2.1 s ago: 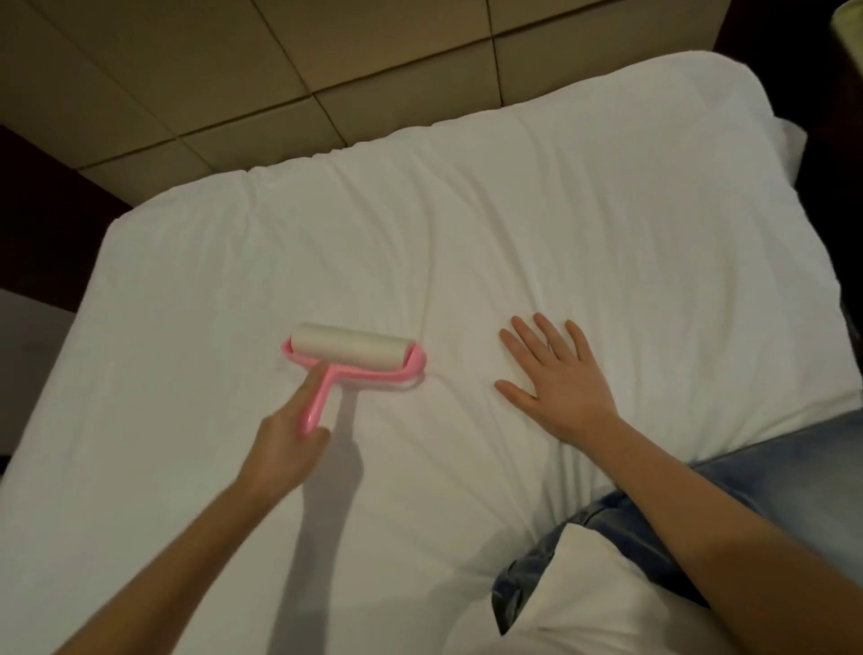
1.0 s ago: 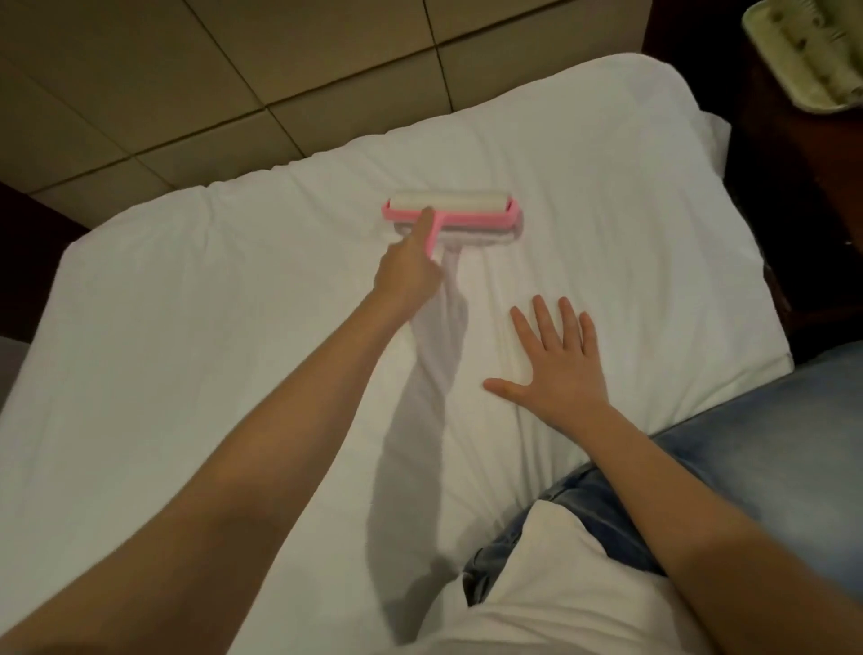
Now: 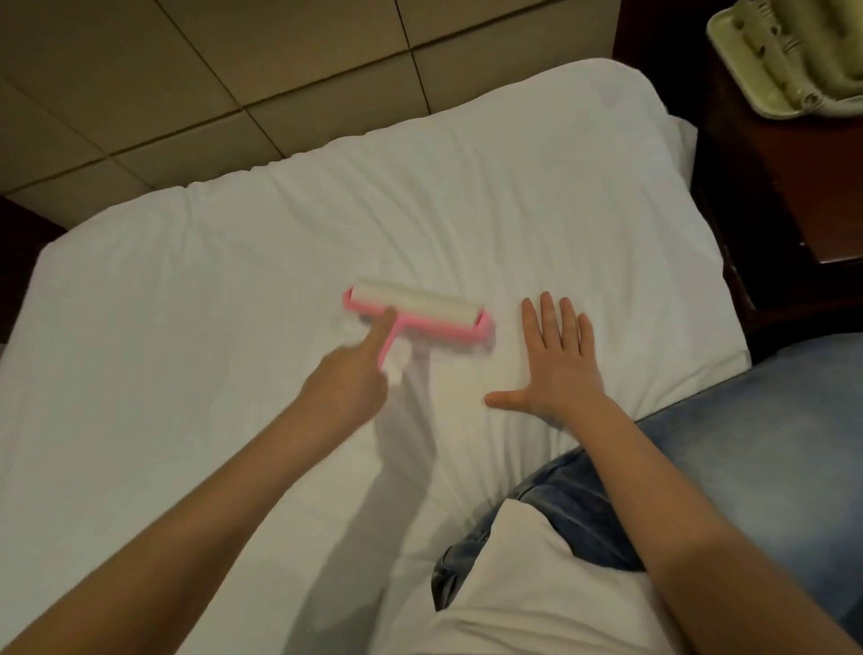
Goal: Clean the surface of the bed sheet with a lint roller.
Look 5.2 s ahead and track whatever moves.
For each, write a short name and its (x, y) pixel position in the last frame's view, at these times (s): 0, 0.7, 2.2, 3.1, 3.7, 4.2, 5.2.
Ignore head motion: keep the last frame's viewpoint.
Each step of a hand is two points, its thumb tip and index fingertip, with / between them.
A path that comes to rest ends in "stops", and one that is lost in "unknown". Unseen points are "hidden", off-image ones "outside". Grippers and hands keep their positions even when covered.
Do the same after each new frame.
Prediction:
pink lint roller: (411, 317) (434, 331) (441, 487) outside (387, 638) (402, 426) (340, 651)
left hand: (372, 369)/(392, 300) (392, 394)/(393, 319) (405, 577)/(401, 490) outside outside (404, 488)/(372, 426) outside
right hand: (479, 392)/(531, 294) (542, 415)/(563, 299) (559, 586)/(561, 438) (553, 632)/(527, 461) (534, 600)/(519, 461) (531, 600)/(514, 466) (512, 578)/(493, 474)

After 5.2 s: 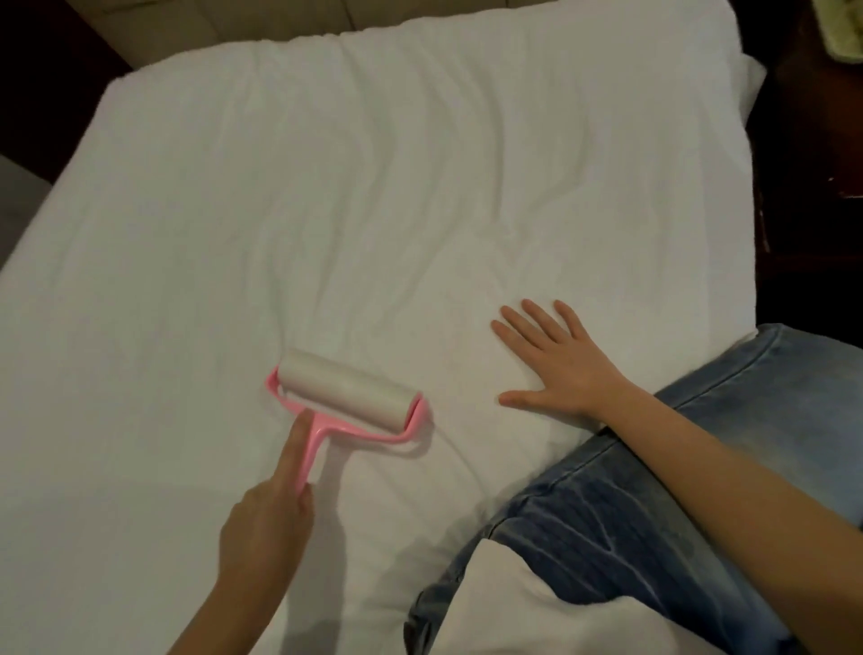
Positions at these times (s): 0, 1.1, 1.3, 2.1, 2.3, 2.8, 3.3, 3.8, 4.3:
pink lint roller: (341, 408) (324, 255) (329, 226) (343, 214) (331, 343) (363, 170) (336, 350) (292, 291) (326, 148)
left hand: (302, 481)/(281, 408) (324, 296)/(299, 254) (334, 263)/(310, 226) (347, 263)/(326, 211) (321, 413)/(298, 340) (360, 226)/(346, 168) (319, 423)/(299, 344) (257, 352)/(254, 280) (324, 200)/(311, 149)
right hand: (493, 390)/(495, 319) (444, 341)/(444, 308) (445, 340)/(444, 308) (443, 343)/(446, 313) (444, 341)/(447, 314) (461, 337)/(467, 306) (457, 337)/(464, 305) (400, 295)/(425, 222) (381, 296)/(414, 201)

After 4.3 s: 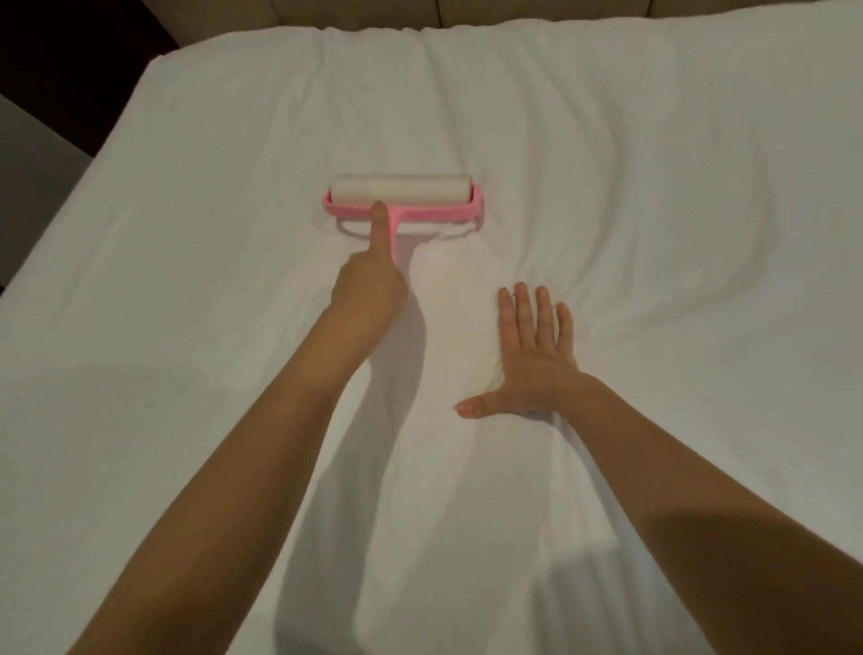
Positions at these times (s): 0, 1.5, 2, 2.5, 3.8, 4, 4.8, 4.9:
pink lint roller: (401, 204) (428, 382) (418, 216) (387, 137) (385, 160) (385, 164) (359, 39) (376, 50)
left hand: (389, 271)/(380, 202) (423, 481)/(385, 397) (423, 287)/(387, 223) (402, 212)/(362, 143) unknown
right hand: (451, 411)/(508, 287) (581, 379)/(561, 299) (543, 271)/(520, 216) (459, 159)/(439, 129) (460, 153)/(444, 120) (472, 129)/(458, 83) (484, 133)/(480, 93) (486, 135)/(478, 90)

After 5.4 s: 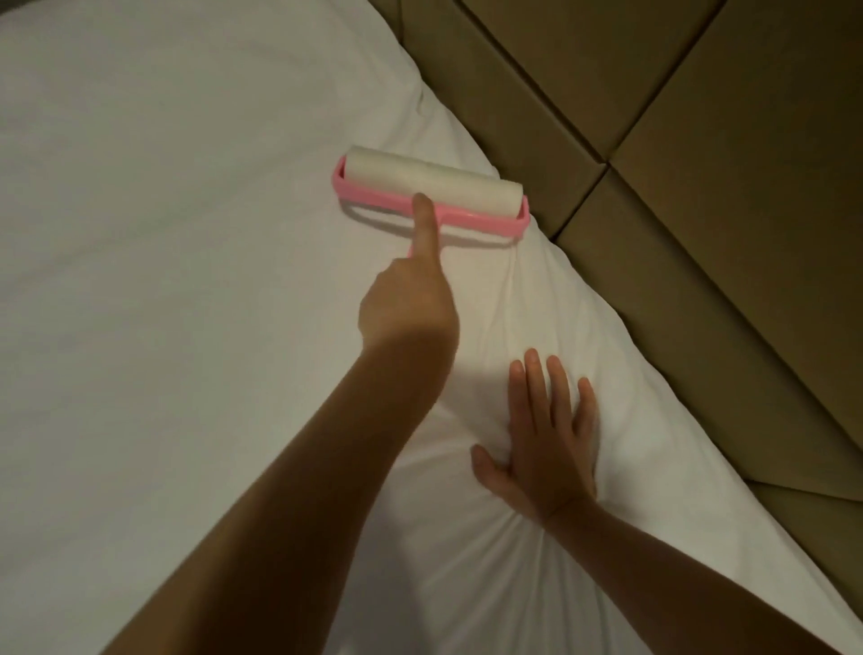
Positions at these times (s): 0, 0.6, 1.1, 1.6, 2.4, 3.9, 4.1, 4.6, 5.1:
pink lint roller: (430, 200) (393, 348) (153, 627) (237, 315) (272, 389) (111, 320) (79, 265) (80, 533) (30, 508)
left hand: (427, 287)/(411, 193) (342, 422)/(350, 306) outside (213, 402)/(199, 299) (306, 514)/(234, 389) (134, 370)/(140, 350) (97, 314)/(135, 323) (11, 642)/(100, 597) (36, 603)/(46, 534)
right hand: (477, 436)/(521, 362) (480, 436)/(516, 364) (417, 472)/(499, 371) (378, 479)/(444, 341) (382, 483)/(443, 345) (118, 344)/(106, 356) (79, 294)/(78, 301) (79, 536)/(44, 590) (61, 515)/(22, 559)

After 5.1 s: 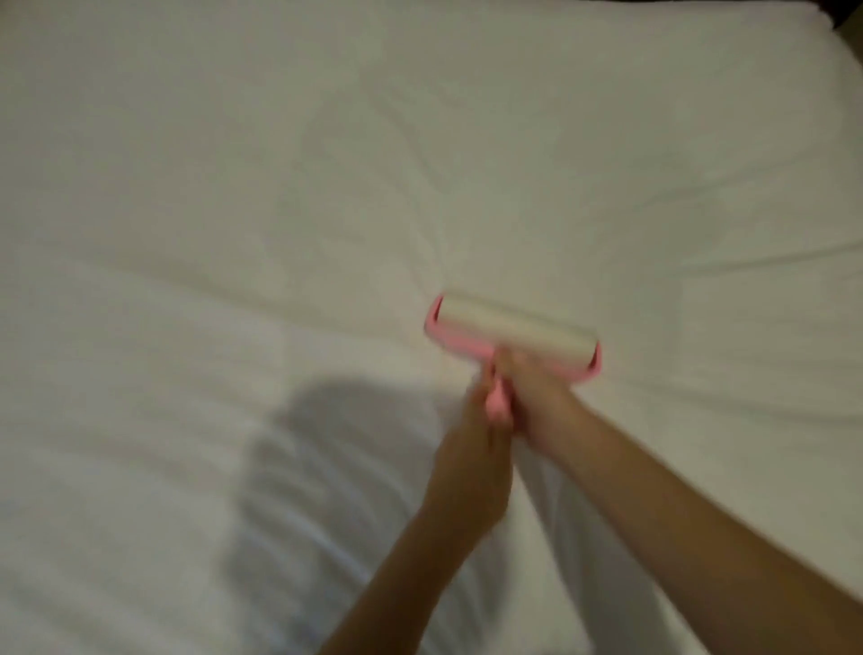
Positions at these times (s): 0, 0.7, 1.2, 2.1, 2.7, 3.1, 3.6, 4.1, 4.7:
pink lint roller: (511, 342) (358, 274) (352, 273) (358, 313) (331, 297) (352, 238) (370, 188) (390, 134) (420, 70)
left hand: (506, 400)/(509, 363) (367, 321)/(364, 318) (357, 301)/(358, 292) (356, 345)/(369, 348) (328, 345)/(317, 313) (346, 305)/(344, 230) (364, 263)/(367, 188) (372, 206)/(379, 130) (406, 137)/(407, 57)
right hand: (492, 352)/(487, 365) (354, 292)/(348, 297) (346, 282)/(335, 292) (346, 322)/(344, 333) (487, 269)/(514, 241) (481, 267)/(511, 232) (481, 267)/(510, 229) (480, 248)/(501, 224) (511, 153)/(526, 130)

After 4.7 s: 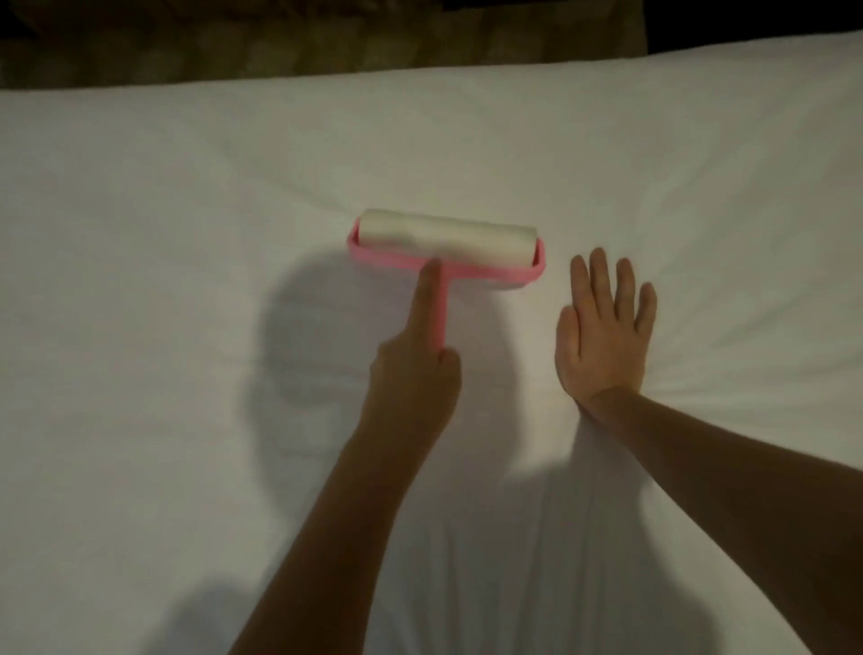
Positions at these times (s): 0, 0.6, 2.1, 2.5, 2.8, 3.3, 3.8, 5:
pink lint roller: (445, 257) (459, 221) (461, 251) (478, 182) (425, 364) (313, 287) (343, 229) (364, 211)
left hand: (437, 346)/(425, 243) (457, 307)/(440, 208) (449, 351)/(461, 235) (469, 268)/(471, 167) (419, 473)/(396, 375) (314, 366)/(293, 265) (362, 332)/(332, 218) (378, 306)/(360, 194)
right hand: (569, 306)/(580, 262) (556, 316)/(580, 261) (555, 318)/(580, 265) (554, 319)/(578, 264) (553, 318)/(576, 264) (502, 217)/(535, 177) (502, 238)/(529, 191) (502, 236)/(531, 186)

